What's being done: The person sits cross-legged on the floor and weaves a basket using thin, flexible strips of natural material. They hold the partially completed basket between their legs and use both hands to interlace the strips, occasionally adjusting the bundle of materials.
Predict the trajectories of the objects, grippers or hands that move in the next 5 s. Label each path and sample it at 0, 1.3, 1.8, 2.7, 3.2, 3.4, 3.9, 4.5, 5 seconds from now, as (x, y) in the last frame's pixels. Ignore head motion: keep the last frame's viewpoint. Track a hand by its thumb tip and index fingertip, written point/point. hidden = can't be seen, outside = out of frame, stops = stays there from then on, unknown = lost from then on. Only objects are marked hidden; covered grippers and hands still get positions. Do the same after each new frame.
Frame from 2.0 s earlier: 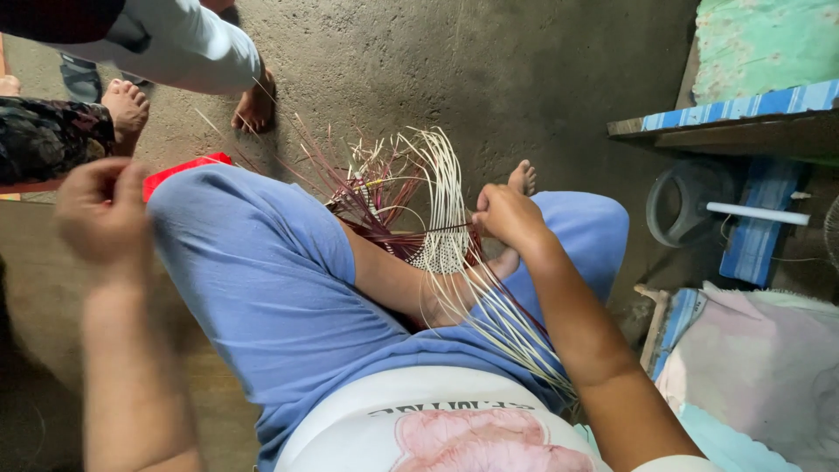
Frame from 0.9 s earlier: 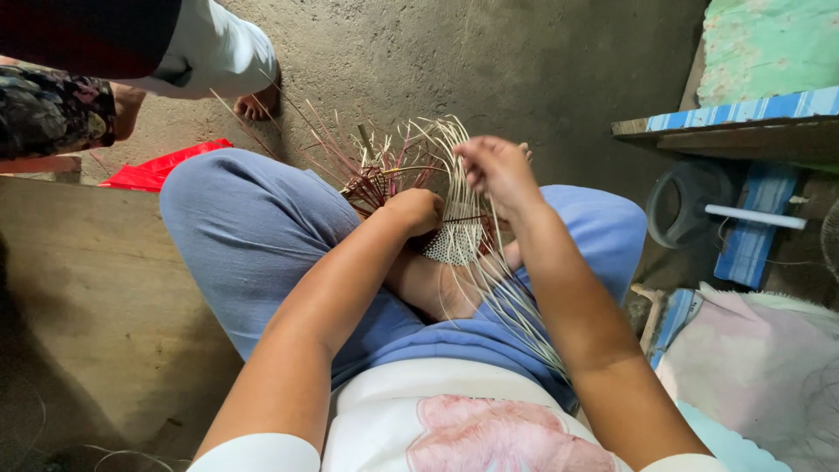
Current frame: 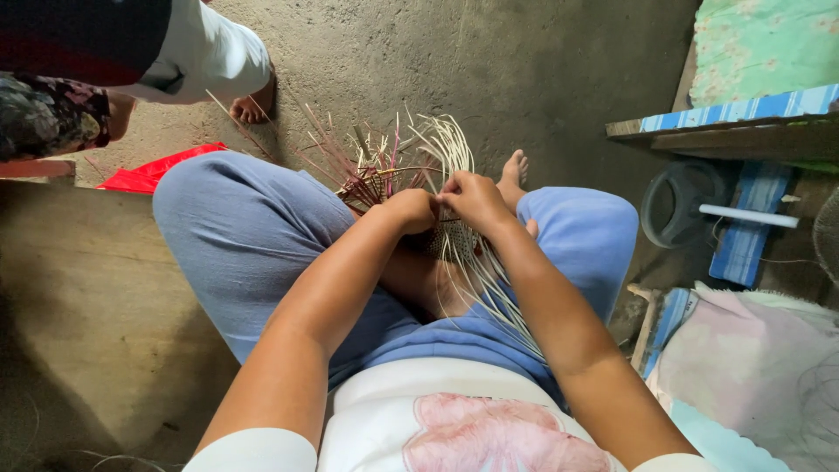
right hand: (438, 199)/(445, 197) (442, 240)/(446, 237) (438, 233)/(453, 230) (444, 202)/(450, 204) (435, 239)/(446, 241) (438, 227)/(445, 219) (443, 206)/(450, 192) (452, 212)/(447, 219) (448, 205)/(455, 204)

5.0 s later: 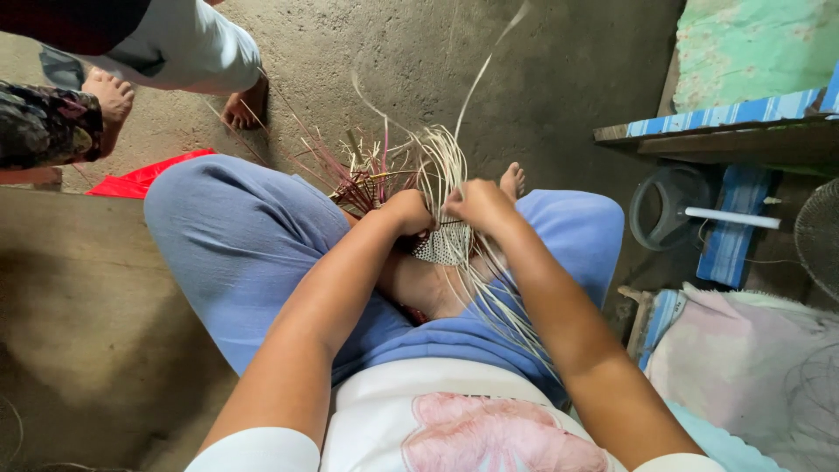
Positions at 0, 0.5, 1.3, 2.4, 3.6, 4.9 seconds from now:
right hand: (441, 207)/(448, 207) (434, 252)/(434, 247) (445, 200)/(440, 206) (441, 229)/(444, 220) (440, 214)/(460, 214) (450, 176)/(450, 182)

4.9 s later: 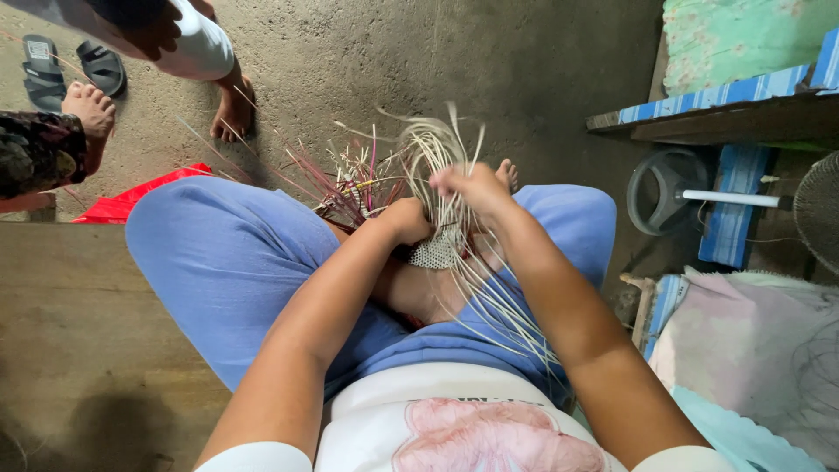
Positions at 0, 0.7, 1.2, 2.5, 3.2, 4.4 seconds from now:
right hand: (436, 178)/(436, 184) (426, 252)/(442, 249) (433, 252)/(461, 246) (435, 220)/(440, 215) (446, 248)/(465, 243) (432, 248)/(444, 241)

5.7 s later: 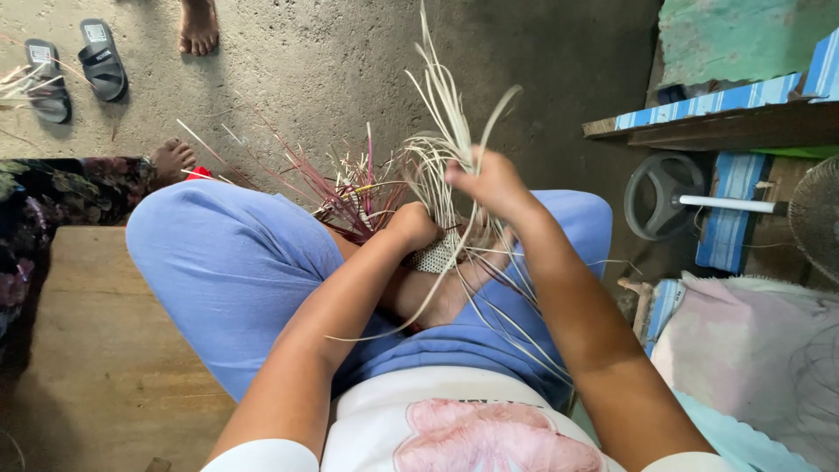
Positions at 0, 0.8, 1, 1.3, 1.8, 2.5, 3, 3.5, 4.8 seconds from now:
left hand: (445, 225)/(433, 224) (442, 224)/(435, 224) (448, 225)/(441, 226) (448, 224)/(437, 230) (444, 224)/(435, 229) (449, 227)/(438, 228) (450, 152)/(455, 148) (489, 119)/(492, 120) unknown
right hand: (446, 180)/(451, 167) (436, 250)/(466, 217) (457, 223)/(458, 199) (450, 231)/(453, 231) (460, 142)/(465, 154) (444, 234)/(486, 192) (458, 188)/(420, 189) (485, 163)/(459, 161) (319, 347)/(298, 353)

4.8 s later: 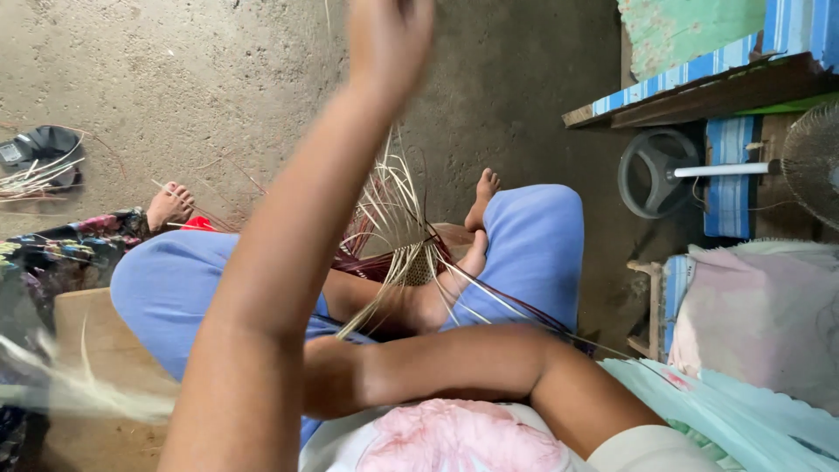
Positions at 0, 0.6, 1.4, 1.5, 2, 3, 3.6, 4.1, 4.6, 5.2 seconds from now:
right hand: (299, 379)/(279, 387) (430, 223)/(421, 203) (426, 239)/(416, 219) (428, 237)/(417, 215) (439, 241)/(420, 215) (413, 235)/(418, 236) (412, 245)/(426, 220) (425, 243)/(437, 231) (411, 204)/(419, 192) (431, 225)/(445, 223)

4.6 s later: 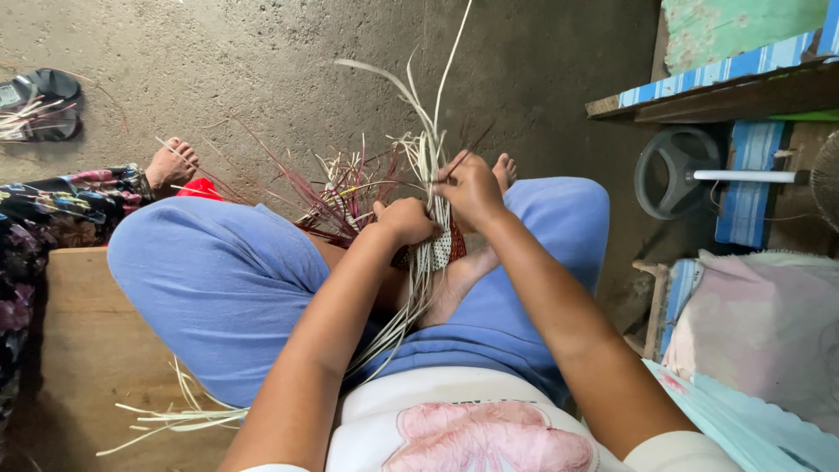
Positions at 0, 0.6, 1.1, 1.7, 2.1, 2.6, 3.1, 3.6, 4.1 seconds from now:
right hand: (431, 193)/(440, 182) (449, 218)/(464, 217) (448, 235)/(460, 230) (449, 219)/(459, 213) (444, 225)/(456, 220) (447, 197)/(450, 188) (451, 217)/(456, 214) (450, 210)/(455, 204) (450, 217)/(451, 208)

